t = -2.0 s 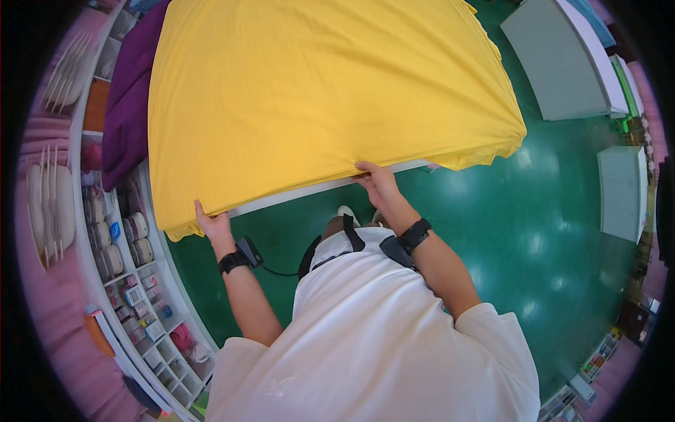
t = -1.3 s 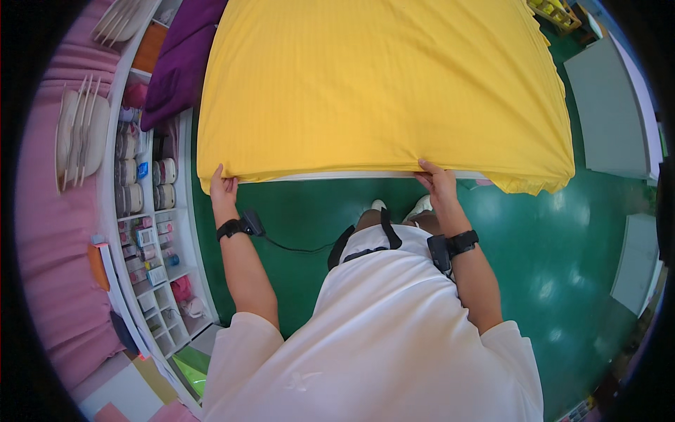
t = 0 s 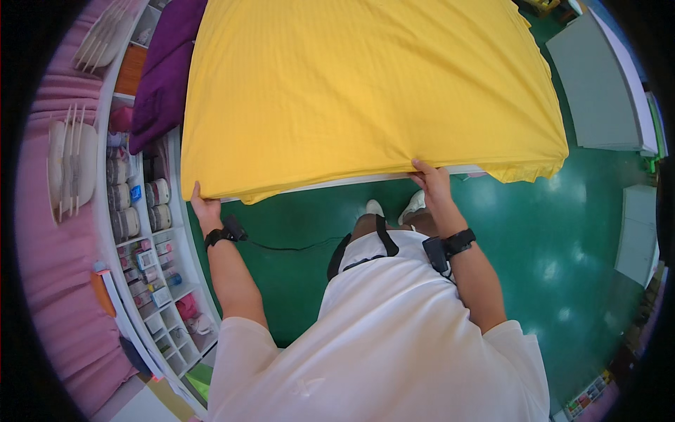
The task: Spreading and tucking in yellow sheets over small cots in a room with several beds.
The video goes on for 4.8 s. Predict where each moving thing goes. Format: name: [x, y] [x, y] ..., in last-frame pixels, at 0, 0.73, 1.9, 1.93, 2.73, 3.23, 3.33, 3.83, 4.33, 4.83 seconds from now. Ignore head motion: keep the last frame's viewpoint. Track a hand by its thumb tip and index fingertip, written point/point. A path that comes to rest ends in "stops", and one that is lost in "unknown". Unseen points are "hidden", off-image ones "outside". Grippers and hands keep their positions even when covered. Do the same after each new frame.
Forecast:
yellow ruffled sheet: [361, 80] [355, 84] [373, 85] [375, 84] [453, 72] [454, 73] [455, 72] [456, 70] [452, 71] [437, 73]
left hand: [195, 177]/[200, 174] [250, 182]/[261, 182] [255, 170]/[255, 193] [257, 170]/[255, 191] [466, 158]/[476, 136] [458, 155]/[467, 133] [457, 155]/[464, 132] [451, 159]/[456, 133] [464, 161]/[462, 135] [462, 168]/[463, 158]
right hand: [415, 158]/[417, 153] [419, 156]/[418, 153] [471, 172]/[460, 172] [481, 173]/[470, 171] [522, 150]/[507, 140] [551, 158]/[538, 143] [553, 161]/[540, 146] [556, 150]/[545, 143] [547, 145]/[552, 144] [545, 149]/[553, 146]

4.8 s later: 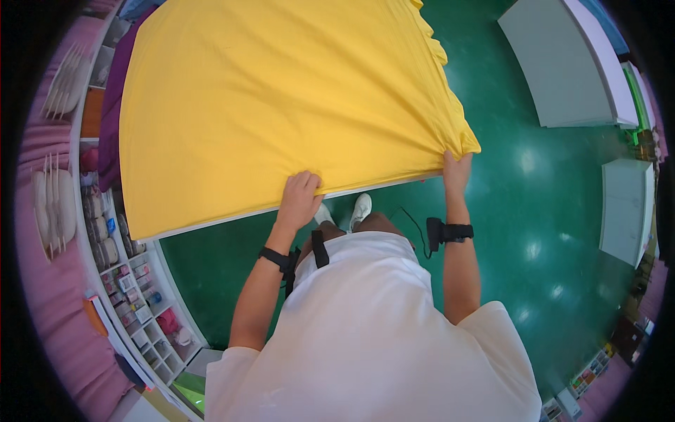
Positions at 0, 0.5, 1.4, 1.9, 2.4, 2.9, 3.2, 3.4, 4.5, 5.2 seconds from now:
yellow ruffled sheet: [285, 101] [276, 97] [354, 57] [335, 57] [325, 44] [336, 47] [327, 49] [323, 55] [339, 57] [335, 57]
left hand: [321, 192]/[318, 182] [324, 193]/[319, 184] [431, 166]/[422, 163] [438, 171]/[426, 169] [435, 169]/[424, 166] [438, 173]/[425, 169] [434, 169]/[422, 169] [464, 149]/[449, 146] [439, 170]/[429, 174] [423, 167]/[413, 177]
right hand: [448, 148]/[463, 141] [451, 159]/[454, 157] [525, 206]/[521, 206] [511, 111]/[503, 115] [450, 72]/[446, 89] [413, 103]/[404, 114] [414, 106]/[402, 110] [416, 105]/[406, 111] [422, 105]/[415, 112] [422, 103]/[418, 109]

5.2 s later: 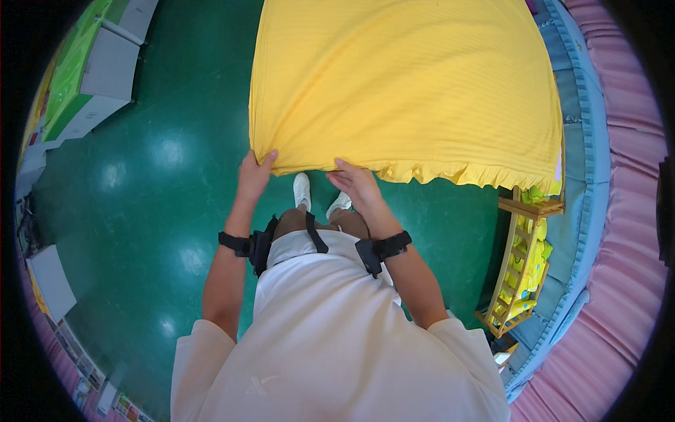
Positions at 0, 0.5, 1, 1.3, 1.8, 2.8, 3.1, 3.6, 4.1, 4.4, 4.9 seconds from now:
yellow ruffled sheet: [403, 79] [411, 78] [419, 81] [425, 85] [427, 85] [437, 83] [439, 80] [442, 81] [443, 80] [442, 75] [467, 84]
left hand: [274, 148]/[268, 144] [293, 163]/[284, 157] [351, 156]/[368, 137] [348, 159]/[366, 138] [358, 166]/[368, 146] [386, 153]/[397, 150] [384, 153]/[395, 148] [384, 159]/[390, 146] [422, 165]/[431, 154] [437, 164]/[456, 152] [442, 161]/[453, 147]
right hand: [343, 159]/[339, 158] [420, 161]/[401, 161] [399, 163]/[396, 160] [393, 157]/[390, 151] [406, 159]/[400, 150] [447, 169]/[424, 158] [441, 157]/[429, 144] [427, 158]/[422, 162] [465, 176]/[455, 174] [474, 171]/[453, 166] [476, 160]/[457, 159]

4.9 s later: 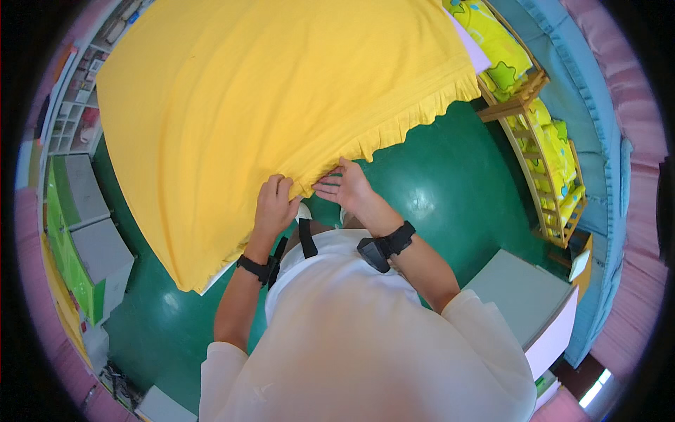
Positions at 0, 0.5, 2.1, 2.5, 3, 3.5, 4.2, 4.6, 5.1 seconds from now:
yellow ruffled sheet: [258, 105] [275, 99] [283, 93] [280, 94] [277, 79] [318, 42] [333, 25] [351, 10] [368, 8]
left hand: [296, 195]/[290, 178] [300, 194]/[295, 177] [340, 157]/[334, 143] [340, 157]/[334, 143] [344, 157]/[335, 144] [362, 139]/[352, 124] [427, 90]/[422, 69] stops
right hand: [341, 155]/[322, 169] [341, 154]/[329, 148] [381, 116]/[368, 122] [427, 106]/[413, 107] [445, 88]/[428, 87] [437, 72]/[430, 72] [474, 54]/[471, 49] [430, 15]/[421, 17] [446, 15]/[432, 16]

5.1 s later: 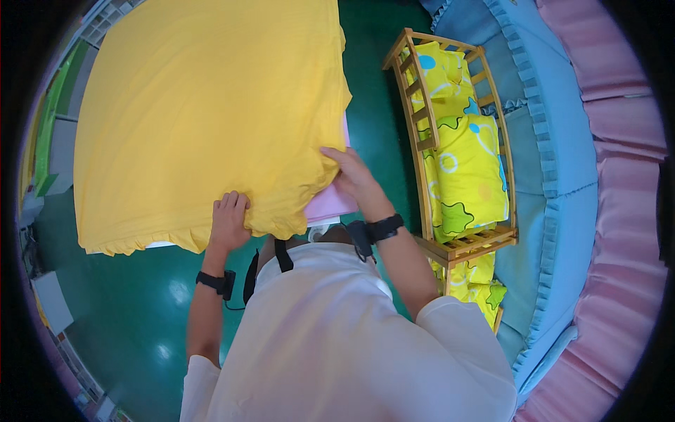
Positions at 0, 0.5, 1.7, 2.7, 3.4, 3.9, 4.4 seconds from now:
yellow ruffled sheet: [211, 121] [221, 117] [231, 124] [229, 129] [230, 131] [230, 133] [220, 140]
left hand: [244, 223]/[246, 205] [242, 222]/[245, 205] [242, 221]/[245, 202] [260, 226]/[250, 205] [258, 228]/[250, 210] [289, 245]/[288, 234] [292, 237]/[289, 220]
right hand: [324, 145]/[315, 138] [344, 173]/[329, 161] [360, 181]/[350, 168] [347, 201]/[344, 185] [343, 195]/[339, 172] [343, 195]/[335, 198] [340, 195]/[325, 185]

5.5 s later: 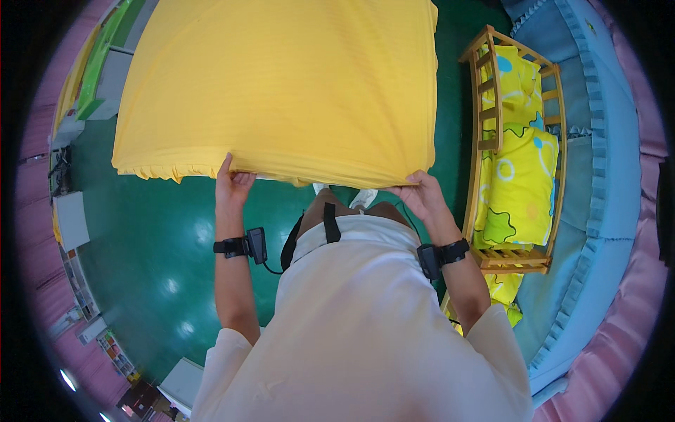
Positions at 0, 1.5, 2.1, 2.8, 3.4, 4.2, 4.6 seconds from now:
yellow ruffled sheet: [285, 84] [283, 83] [279, 84] [275, 82] [264, 87] [232, 82] [222, 77]
left hand: [230, 152]/[238, 154] [272, 162]/[286, 156] [238, 171]/[241, 176] [215, 151]/[219, 147] [188, 163]/[184, 173] [176, 151]/[184, 148] [151, 162]/[152, 170]
right hand: [409, 173]/[392, 156] [388, 161]/[376, 150] [387, 167]/[381, 166] [391, 167]/[383, 164] [394, 165]/[391, 181] [418, 159]/[406, 166] [424, 161]/[411, 167]

